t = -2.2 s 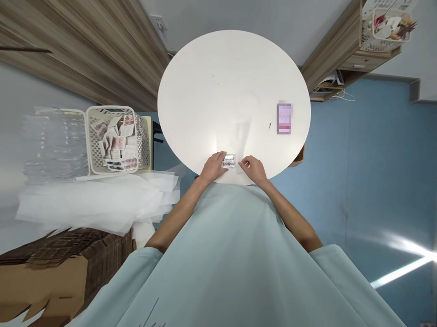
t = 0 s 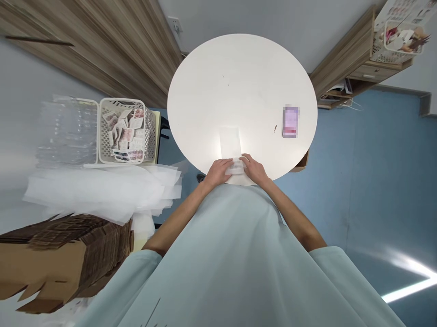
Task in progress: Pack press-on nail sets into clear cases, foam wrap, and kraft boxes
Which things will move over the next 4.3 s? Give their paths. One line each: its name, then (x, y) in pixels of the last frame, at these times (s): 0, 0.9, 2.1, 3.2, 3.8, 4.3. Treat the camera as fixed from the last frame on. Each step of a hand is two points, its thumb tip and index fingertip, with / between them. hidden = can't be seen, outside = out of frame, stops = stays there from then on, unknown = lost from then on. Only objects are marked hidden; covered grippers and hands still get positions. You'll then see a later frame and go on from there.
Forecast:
clear case of press-on nails: (235, 165) (232, 149) hidden hidden hidden hidden
white foam wrap sheet: (231, 150) (229, 143) (231, 150) (214, 155) (203, 159) (196, 159)
left hand: (230, 174)/(236, 163) (225, 152)/(220, 147) (226, 155)/(225, 157) (208, 162)/(206, 153) (195, 166)/(195, 158) (168, 184)/(167, 175)
right hand: (247, 167)/(239, 160) (238, 152)/(239, 150) (238, 152)/(238, 153) (218, 166)/(218, 158) (205, 169)/(206, 163) (189, 171)/(192, 164)

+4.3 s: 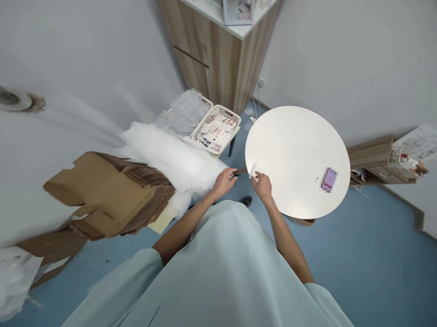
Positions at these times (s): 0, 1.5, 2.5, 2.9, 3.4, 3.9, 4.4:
kraft mailer box: (96, 193) (110, 189) (225, 149) (290, 170) (285, 174) stops
left hand: (236, 177)/(238, 171) (140, 205)/(150, 201) (219, 184)/(240, 175) (282, 189)/(295, 189) (279, 193)/(288, 193) (268, 192)/(274, 183) (268, 185)/(272, 185)
right hand: (253, 177)/(254, 173) (154, 210)/(158, 204) (255, 168)/(256, 166) (314, 187)/(308, 195) (301, 193)/(298, 196) (302, 178)/(306, 170) (288, 185)/(297, 171)

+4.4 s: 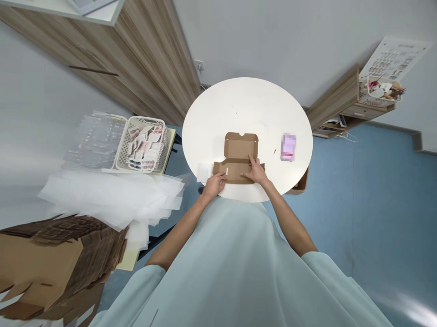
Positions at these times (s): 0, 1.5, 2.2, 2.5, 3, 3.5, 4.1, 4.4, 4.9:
left hand: (222, 181)/(228, 180) (230, 173)/(226, 169) (226, 173)/(226, 165) (231, 182)/(231, 160) (230, 181)/(232, 161) (232, 182)/(233, 161) (232, 182)/(232, 162) (233, 183)/(232, 162) (213, 174)/(206, 167)
right hand: (243, 173)/(249, 154) (241, 184)/(248, 160) (241, 184)/(247, 160) (243, 184)/(247, 161) (262, 175)/(264, 173) (252, 174)/(255, 175) (257, 175)/(254, 177) (257, 174)/(256, 177) (256, 174)/(259, 178)

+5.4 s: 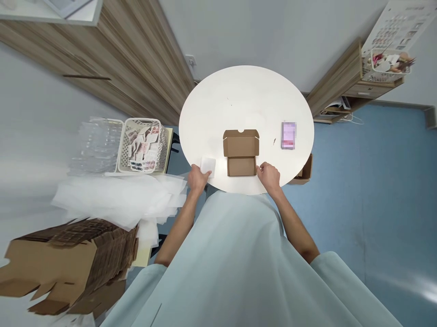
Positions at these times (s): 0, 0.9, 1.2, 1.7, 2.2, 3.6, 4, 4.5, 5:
white foam wrap sheet: (208, 167) (242, 168) (242, 166) (241, 166) (242, 165) hidden hidden hidden hidden
kraft mailer box: (241, 153) (241, 152) (241, 152) (241, 152) (241, 153) (244, 158) stops
left hand: (210, 171)/(201, 168) (237, 168)/(234, 160) (237, 165)/(236, 165) (237, 172)/(240, 166) (226, 156)/(222, 146) (230, 168)/(229, 156) (229, 173)/(233, 165) stops
right hand: (259, 167)/(260, 170) (249, 166)/(251, 163) (249, 165)/(247, 165) (248, 169)/(247, 167) (255, 151)/(258, 144) (260, 168)/(261, 157) (260, 173)/(256, 166) (255, 175)/(255, 170) (258, 172)/(256, 168)

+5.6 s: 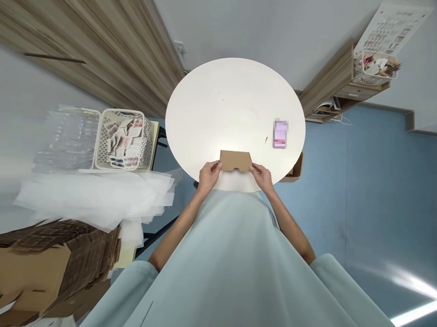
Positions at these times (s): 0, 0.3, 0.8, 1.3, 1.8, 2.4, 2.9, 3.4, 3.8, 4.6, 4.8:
kraft mailer box: (236, 161) (238, 166) (239, 162) (240, 163) (237, 182) (242, 190) (291, 201) (309, 201) (320, 184) (305, 170) (303, 168)
left hand: (220, 164)/(221, 161) (223, 163)/(223, 162) (226, 163)/(225, 158) (227, 165)/(226, 159) (225, 191)/(222, 184) (228, 203)/(225, 198) (289, 213)/(280, 206) (311, 206)/(302, 202) (319, 183)/(312, 182) (313, 171)/(307, 170) (312, 169)/(308, 167)
right hand: (251, 166)/(249, 163) (255, 164)/(253, 165) (256, 162)/(254, 157) (254, 165)/(254, 159) (247, 195)/(249, 189) (254, 208)/(256, 205) (311, 220)/(308, 218) (334, 218)/(328, 216) (344, 193)/(339, 197) (313, 172)/(315, 173) (309, 169)/(310, 170)

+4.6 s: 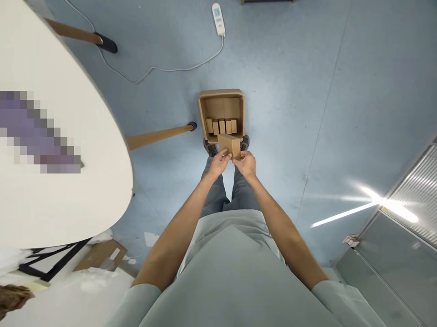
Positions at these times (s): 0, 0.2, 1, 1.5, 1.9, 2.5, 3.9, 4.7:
kraft mailer box: (229, 146) (236, 136) (238, 125) (236, 124) (236, 124) (236, 124) hidden hidden
left hand: (231, 155)/(228, 150) (240, 143)/(237, 138) (238, 130)/(238, 127) (238, 130)/(239, 133) unknown
right hand: (231, 158)/(236, 155) (236, 143)/(241, 143) (238, 133)/(239, 132) (238, 133)/(237, 136) (244, 145)/(242, 146) (250, 182)/(243, 177) outside outside

